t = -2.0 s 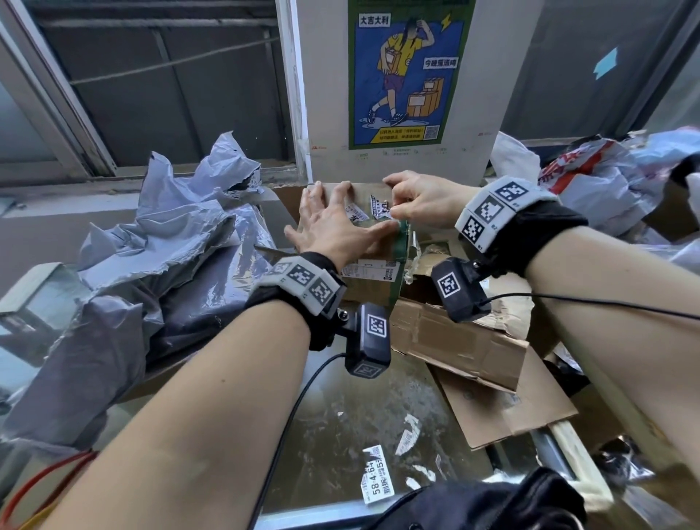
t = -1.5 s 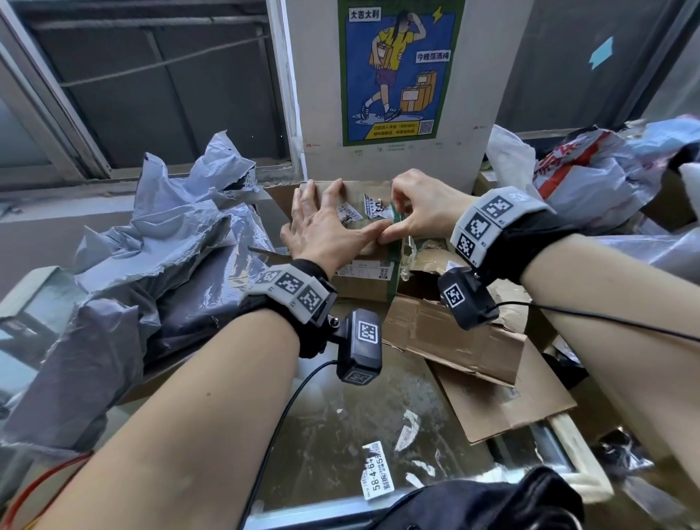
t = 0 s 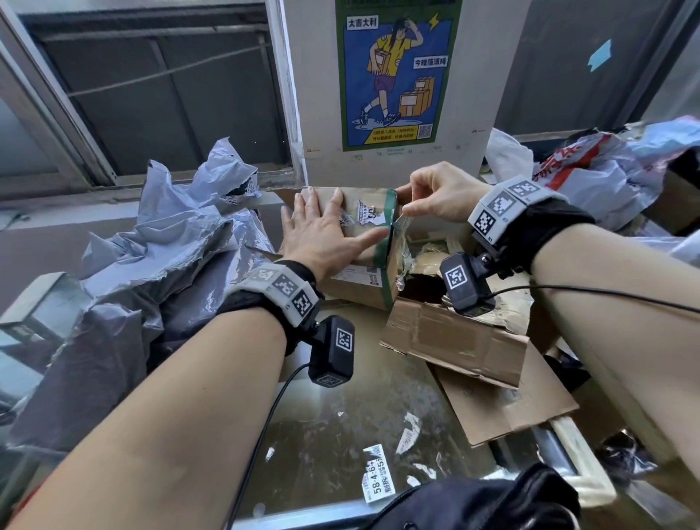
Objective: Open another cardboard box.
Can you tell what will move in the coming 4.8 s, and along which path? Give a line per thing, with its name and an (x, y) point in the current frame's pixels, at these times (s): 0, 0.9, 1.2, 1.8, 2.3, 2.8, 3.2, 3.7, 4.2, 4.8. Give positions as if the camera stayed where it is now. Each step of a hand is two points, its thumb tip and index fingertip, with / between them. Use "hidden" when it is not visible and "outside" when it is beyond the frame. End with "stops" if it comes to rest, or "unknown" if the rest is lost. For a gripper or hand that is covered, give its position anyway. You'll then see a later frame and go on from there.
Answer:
left hand: (386, 227)/(338, 187) (391, 233)/(331, 185) (396, 230)/(336, 183) (396, 231)/(338, 183) (396, 235)/(337, 186) (396, 235)/(336, 185) (395, 241)/(336, 188) (396, 230)/(346, 184) (396, 225)/(345, 179) (396, 233)/(345, 182)
right hand: (406, 211)/(419, 204) (414, 222)/(429, 219) (424, 222)/(443, 220) (422, 224)/(439, 230) (425, 234)/(443, 237) (429, 240)/(445, 242) (423, 221)/(420, 231) (421, 219)/(425, 220) (397, 225)/(392, 200) (399, 228)/(400, 182)

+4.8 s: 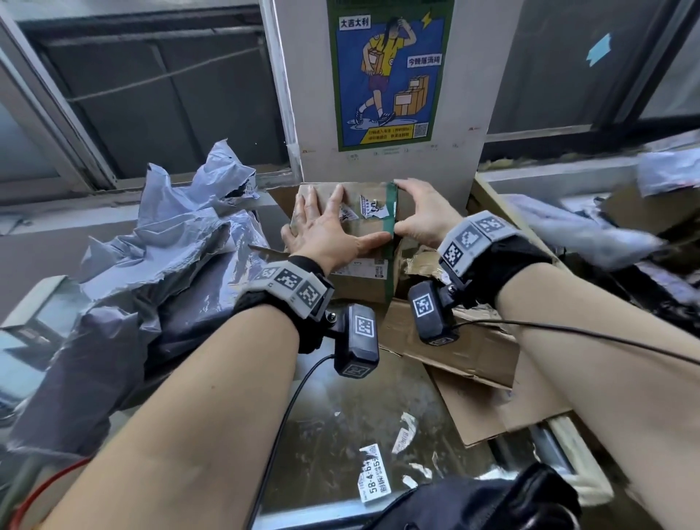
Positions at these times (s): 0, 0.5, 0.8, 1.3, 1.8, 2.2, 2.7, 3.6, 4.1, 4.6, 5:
left hand: (389, 233)/(339, 183) (393, 236)/(331, 176) (394, 232)/(338, 176) (394, 233)/(337, 179) (397, 238)/(337, 180) (395, 239)/(336, 181) (392, 241)/(334, 181) (371, 237)/(328, 178) (386, 234)/(328, 170) (384, 232)/(327, 172) (389, 227)/(329, 171)
right hand: (393, 228)/(394, 182) (390, 231)/(391, 190) (391, 222)/(388, 181) (381, 214)/(383, 205) (363, 203)/(364, 201) (366, 211)/(364, 213) (383, 204)/(371, 181) (372, 235)/(367, 192) (386, 234)/(376, 191) (385, 214)/(380, 200) (371, 222)/(384, 199)

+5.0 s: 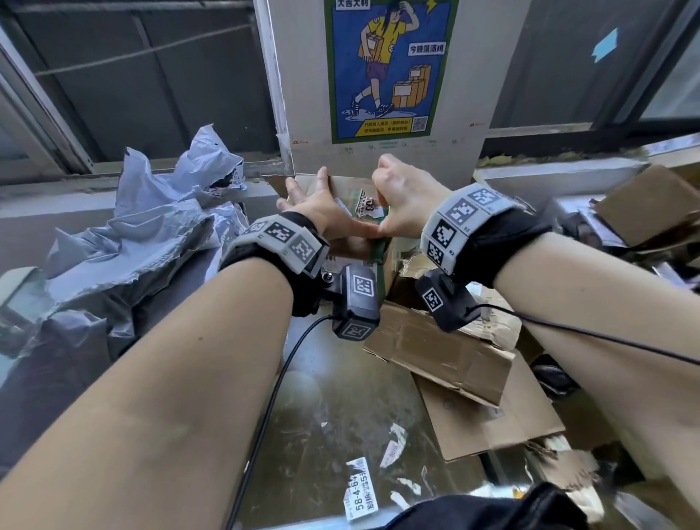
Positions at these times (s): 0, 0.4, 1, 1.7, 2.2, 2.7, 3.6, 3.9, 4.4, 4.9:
right hand: (365, 225)/(380, 201) (387, 214)/(380, 201) (392, 215)/(379, 193) (385, 198)/(381, 205) (382, 209)/(381, 205) (375, 205)/(382, 209) (372, 228)/(376, 216) (368, 218)/(377, 216) (368, 228)/(373, 219) (371, 211)/(379, 210)

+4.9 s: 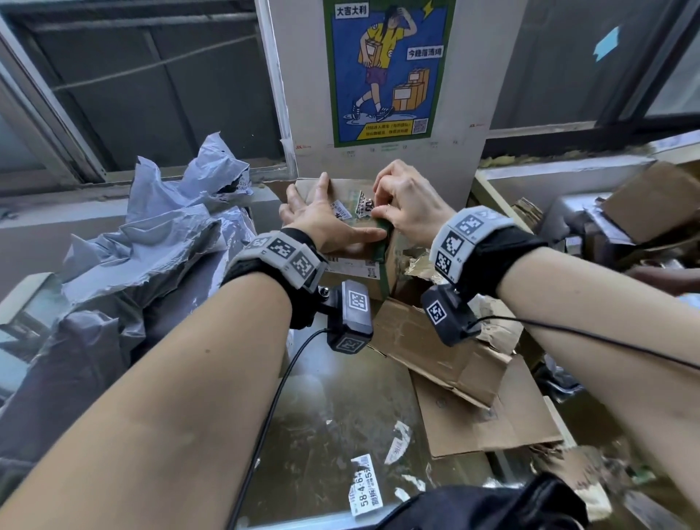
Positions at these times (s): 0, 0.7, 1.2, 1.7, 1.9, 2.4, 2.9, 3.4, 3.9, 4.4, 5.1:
left hand: (383, 230)/(322, 172) (376, 241)/(319, 176) (375, 239)/(319, 174) (377, 237)/(321, 174) (376, 240)/(323, 174) (374, 239)/(321, 176) (375, 241)/(323, 177) (373, 243)/(321, 179) (374, 246)/(323, 178) (373, 244)/(321, 178) (377, 240)/(324, 177)
right hand: (371, 210)/(379, 210) (359, 226)/(360, 220) (361, 215)/(362, 212) (368, 209)/(367, 209) (363, 221)/(360, 212) (357, 212)/(365, 210) (355, 225)/(358, 217) (355, 211)/(363, 207) (351, 229)/(360, 211) (354, 217)/(363, 214) (357, 205)/(366, 195)

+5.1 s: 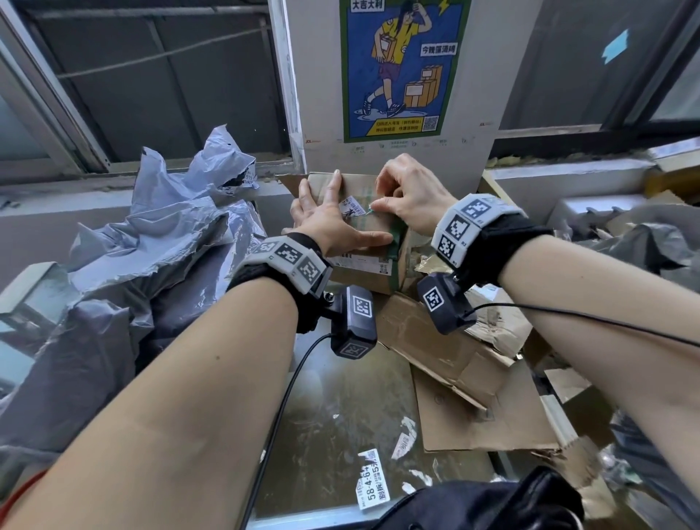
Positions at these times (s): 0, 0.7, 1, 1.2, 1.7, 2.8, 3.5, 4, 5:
left hand: (389, 235)/(337, 171) (389, 234)/(336, 170) (387, 243)/(334, 177) (385, 242)/(333, 174) (386, 244)/(335, 174) (387, 242)/(335, 175) (387, 242)/(337, 174) (381, 242)/(335, 176) (378, 245)/(335, 177)
right hand: (370, 200)/(379, 191) (371, 197)/(377, 200) (375, 171)/(380, 174) (366, 198)/(370, 183) (368, 234)/(369, 209) (380, 215)/(379, 210) (362, 211)/(366, 204) (363, 195)/(358, 180) (348, 210)/(352, 200)

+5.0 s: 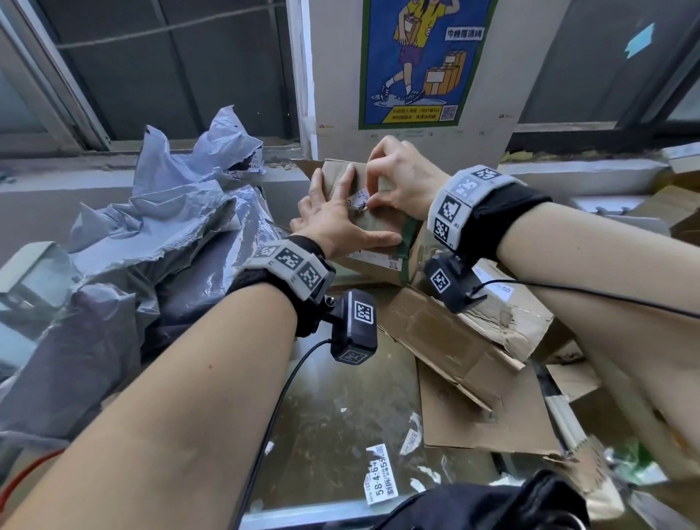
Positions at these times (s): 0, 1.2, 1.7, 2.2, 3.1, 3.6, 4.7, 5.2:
small cardboard box with green tape: (369, 222) (374, 217) (375, 217) (379, 213) (383, 209) stops
left hand: (396, 238)/(352, 165) (404, 243)/(346, 165) (407, 242)/(349, 164) (408, 237)/(353, 161) (413, 231)/(357, 156) (410, 231)/(356, 157) (412, 233)/(356, 159) (447, 216)/(418, 149)
right hand: (365, 200)/(370, 190) (364, 204)/(373, 192) (368, 181)/(377, 179) (365, 194)/(384, 184) (397, 164)/(411, 165) (413, 149)/(420, 151) (439, 129)/(443, 140) (444, 127)/(441, 142)

